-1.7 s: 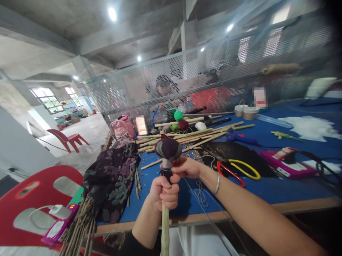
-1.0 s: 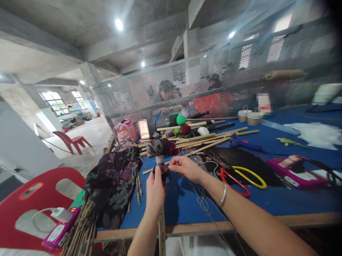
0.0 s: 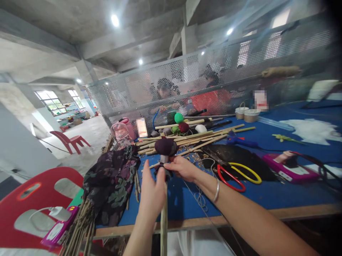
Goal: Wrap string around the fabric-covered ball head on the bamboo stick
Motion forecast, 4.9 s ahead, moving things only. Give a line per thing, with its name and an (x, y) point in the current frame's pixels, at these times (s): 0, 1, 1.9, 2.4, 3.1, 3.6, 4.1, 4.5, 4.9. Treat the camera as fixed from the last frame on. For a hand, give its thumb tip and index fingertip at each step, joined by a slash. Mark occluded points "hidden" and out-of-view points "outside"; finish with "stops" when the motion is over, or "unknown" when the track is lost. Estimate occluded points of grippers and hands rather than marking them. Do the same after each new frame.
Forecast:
bamboo stick with fabric-covered ball head: (165, 172) (162, 174) (165, 177) (165, 175) (158, 178) (163, 180) (164, 171) (161, 172) (162, 174)
left hand: (163, 169)/(152, 161) (162, 170)/(164, 177) (155, 163)/(154, 160) (175, 174)/(172, 175) (167, 182)/(162, 182) (167, 188)/(169, 185) (167, 174)/(158, 163) (170, 172)/(167, 173) (166, 175)/(163, 182)
right hand: (164, 166)/(164, 165) (167, 167)/(170, 167) (166, 170)/(167, 169) (163, 172)/(165, 172) (164, 173)/(169, 174) (168, 176)/(166, 172) (164, 164)/(165, 164) (166, 165)/(170, 167) (166, 166)/(170, 167)

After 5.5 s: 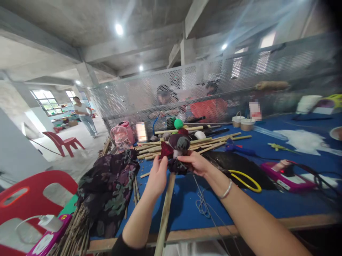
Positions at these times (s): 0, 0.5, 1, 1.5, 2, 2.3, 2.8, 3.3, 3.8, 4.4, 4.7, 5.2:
bamboo stick with fabric-covered ball head: (174, 168) (168, 163) (171, 165) (172, 167) (176, 167) (171, 164) (172, 166) (177, 164) (170, 166) (169, 168) (170, 169) (175, 170)
thin grey string: (201, 201) (199, 193) (197, 191) (198, 192) (201, 197) stops
left hand: (166, 158)/(164, 156) (174, 160)/(172, 164) (177, 166)/(173, 166) (174, 175)/(174, 176) (174, 160)/(176, 161) (171, 160)/(173, 169) (170, 160)/(173, 168) (163, 157)/(167, 158) (177, 162)/(176, 165) (166, 158)/(175, 170) (167, 159)/(172, 175) (163, 154)/(174, 157)

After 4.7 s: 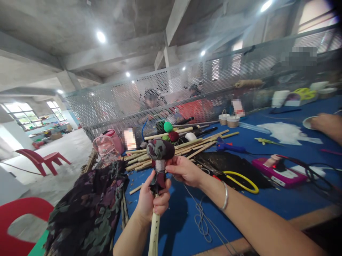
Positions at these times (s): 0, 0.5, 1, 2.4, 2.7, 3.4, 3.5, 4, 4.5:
bamboo stick with fabric-covered ball head: (159, 182) (166, 182) (159, 180) (161, 184) (166, 185) (159, 180) (155, 181) (158, 191) (163, 178)
thin grey string: (200, 212) (200, 213) (199, 212) (199, 216) (200, 215) (203, 218) (203, 215) (201, 220) (200, 217)
left hand: (155, 170)/(162, 190) (151, 164)/(164, 166) (167, 172)/(164, 168) (163, 171)/(162, 166) (165, 172)/(159, 162) (169, 176)/(162, 174) (168, 177)/(162, 176) (161, 191)/(159, 199) (172, 173)/(158, 161)
right hand: (166, 168)/(169, 168) (165, 169)/(163, 169) (165, 173)/(170, 175) (166, 171)/(167, 170) (171, 174)/(170, 176) (163, 175)/(164, 177) (165, 175)/(167, 177) (164, 181)/(165, 179) (162, 174)/(160, 172)

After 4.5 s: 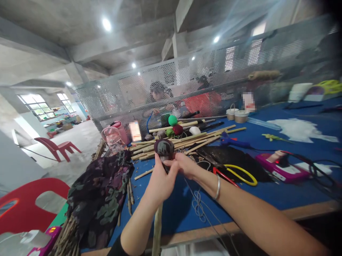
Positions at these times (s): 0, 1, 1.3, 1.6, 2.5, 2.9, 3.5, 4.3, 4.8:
bamboo stick with fabric-covered ball head: (165, 166) (157, 173) (160, 174) (165, 172) (161, 174) (156, 184) (162, 187) (154, 165) (153, 174)
left hand: (173, 163)/(161, 151) (161, 173)/(161, 172) (161, 177)/(161, 182) (154, 166)/(155, 161) (171, 175)/(166, 176) (162, 188)/(162, 183) (164, 191)/(167, 194) (157, 150)/(160, 156) (149, 154)/(152, 160)
right hand: (164, 163)/(162, 162) (163, 164)/(169, 165) (165, 167)/(164, 166) (169, 161)/(169, 160) (161, 168)/(162, 168) (162, 173)/(166, 175) (166, 179)/(164, 176) (171, 161)/(171, 162) (170, 150)/(173, 153)

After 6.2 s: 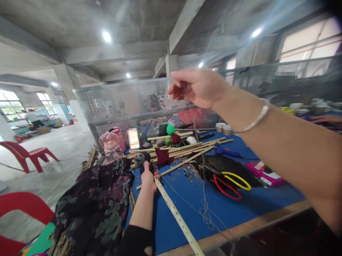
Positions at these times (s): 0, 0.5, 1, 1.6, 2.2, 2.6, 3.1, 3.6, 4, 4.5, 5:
bamboo stick with fabric-covered ball head: (157, 182) (157, 183) (161, 185) (163, 177) (170, 178) (167, 176) (175, 181) (179, 176) (176, 173) (182, 176) (176, 174)
thin grey string: (205, 199) (209, 210) (213, 219) (213, 212) (215, 214) (213, 213) (215, 214) (216, 213) (216, 211) (218, 213) (218, 215)

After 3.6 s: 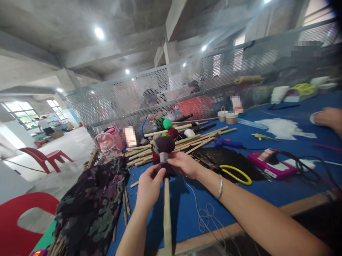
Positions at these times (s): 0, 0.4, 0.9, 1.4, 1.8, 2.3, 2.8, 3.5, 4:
bamboo stick with fabric-covered ball head: (166, 174) (163, 171) (168, 174) (163, 172) (157, 174) (154, 175) (155, 175) (158, 178) (160, 171)
left hand: (166, 170)/(164, 164) (161, 165)/(165, 172) (149, 161)/(159, 164) (169, 162)/(169, 166) (167, 175)/(162, 175) (161, 176)/(159, 177) (159, 178)/(154, 184) (160, 180)/(157, 188) (161, 165)/(162, 172)
right hand: (166, 161)/(165, 162) (165, 159)/(164, 158) (167, 164)/(165, 164) (161, 167)/(162, 166) (167, 164)/(167, 168) (164, 167)/(167, 170) (161, 164)/(161, 167) (162, 172)/(158, 172) (163, 162)/(162, 163)

